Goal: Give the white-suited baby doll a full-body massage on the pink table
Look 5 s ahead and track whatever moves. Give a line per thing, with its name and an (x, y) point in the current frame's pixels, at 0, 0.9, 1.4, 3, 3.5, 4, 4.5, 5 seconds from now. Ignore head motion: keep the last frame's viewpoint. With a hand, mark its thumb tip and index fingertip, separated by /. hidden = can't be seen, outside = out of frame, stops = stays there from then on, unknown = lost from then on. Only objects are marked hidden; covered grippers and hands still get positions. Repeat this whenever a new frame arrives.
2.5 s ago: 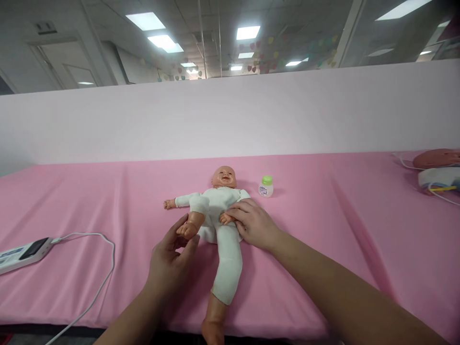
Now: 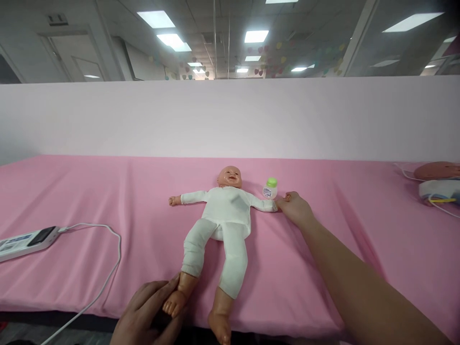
baby doll in white suit: (227, 215) (227, 210) (227, 215) (220, 212) (220, 213) (220, 213) (222, 214) (218, 214)
left hand: (180, 306)/(183, 285) (207, 239)/(208, 222) (173, 306)/(177, 284) (185, 193)/(179, 190) (207, 195)/(208, 189) (205, 194)/(208, 191) (179, 187)/(182, 191) (205, 193)/(206, 193)
right hand: (278, 200)/(285, 196) (245, 215)/(235, 209) (279, 198)/(284, 198) (235, 317)/(238, 278) (242, 250)/(244, 224) (232, 224)/(234, 207) (241, 334)/(233, 300) (239, 271)/(234, 248)

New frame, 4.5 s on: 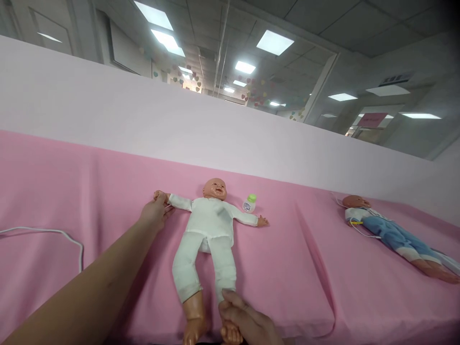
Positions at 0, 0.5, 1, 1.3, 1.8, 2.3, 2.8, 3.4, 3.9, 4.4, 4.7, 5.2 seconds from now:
left hand: (165, 193)/(166, 198) (196, 202)/(196, 203) (203, 210)/(203, 208) (179, 194)/(179, 198) (186, 196)/(186, 200) (205, 213)/(205, 209) (182, 197)/(180, 202) (187, 199)/(183, 202) (207, 213)/(204, 212) (173, 195)/(173, 198) (172, 195)/(170, 197) (199, 207)/(198, 206)
right hand: outside/(220, 310) (230, 280)/(227, 257) (226, 247)/(224, 233) (236, 285)/(234, 264) (232, 325)/(227, 296) (222, 242)/(219, 231) (231, 296)/(228, 274) (230, 321)/(225, 291) (223, 234)/(220, 229) (228, 286)/(225, 265) (223, 320)/(219, 295) (232, 245)/(226, 238)

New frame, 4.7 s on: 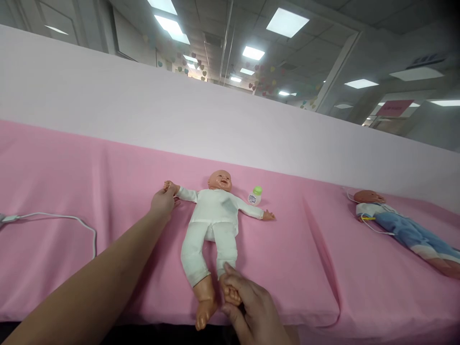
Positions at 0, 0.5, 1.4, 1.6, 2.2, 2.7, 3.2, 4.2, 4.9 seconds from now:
left hand: (177, 186)/(176, 188) (204, 198)/(203, 197) (178, 186)/(177, 192) (183, 187)/(180, 192) (207, 203)/(208, 198) (193, 190)/(193, 191) (184, 187)/(182, 192) (208, 202)/(207, 197) (177, 187)/(176, 189)
right hand: (227, 305)/(223, 282) (236, 235)/(231, 228) (233, 305)/(227, 280) (232, 309)/(221, 287) (231, 239)/(228, 223) (236, 254)/(230, 239) (236, 321)/(225, 299) (228, 242)/(226, 225) (237, 322)/(228, 300)

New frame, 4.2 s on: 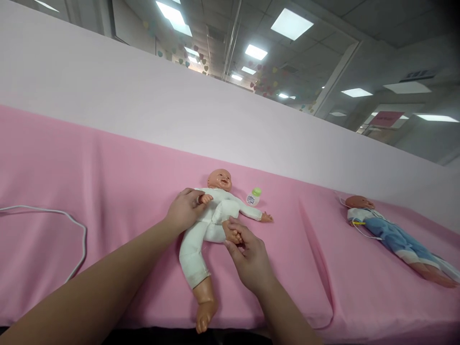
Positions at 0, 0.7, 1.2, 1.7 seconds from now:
left hand: (207, 202)/(206, 196) (175, 184)/(174, 186) (168, 188)/(155, 177) (178, 190)/(169, 182)
right hand: (228, 243)/(227, 226) (234, 326)/(227, 304) outside/(231, 310) unknown

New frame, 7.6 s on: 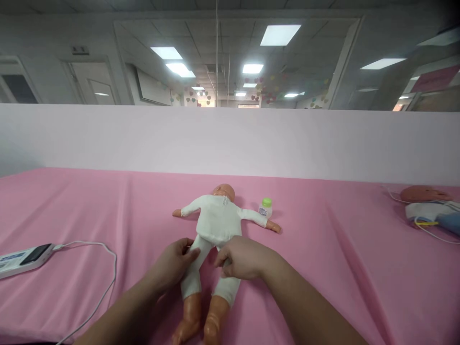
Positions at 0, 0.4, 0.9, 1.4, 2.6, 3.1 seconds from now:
left hand: (198, 250)/(197, 253) (209, 255)/(218, 236) (213, 233)/(213, 241) (216, 237)/(216, 245) (217, 243)/(221, 220) (219, 244)/(223, 216)
right hand: (221, 279)/(212, 276) (223, 244)/(218, 245) (223, 239)/(217, 232) (221, 239)/(217, 243) (225, 245)/(224, 219) (224, 246)/(227, 216)

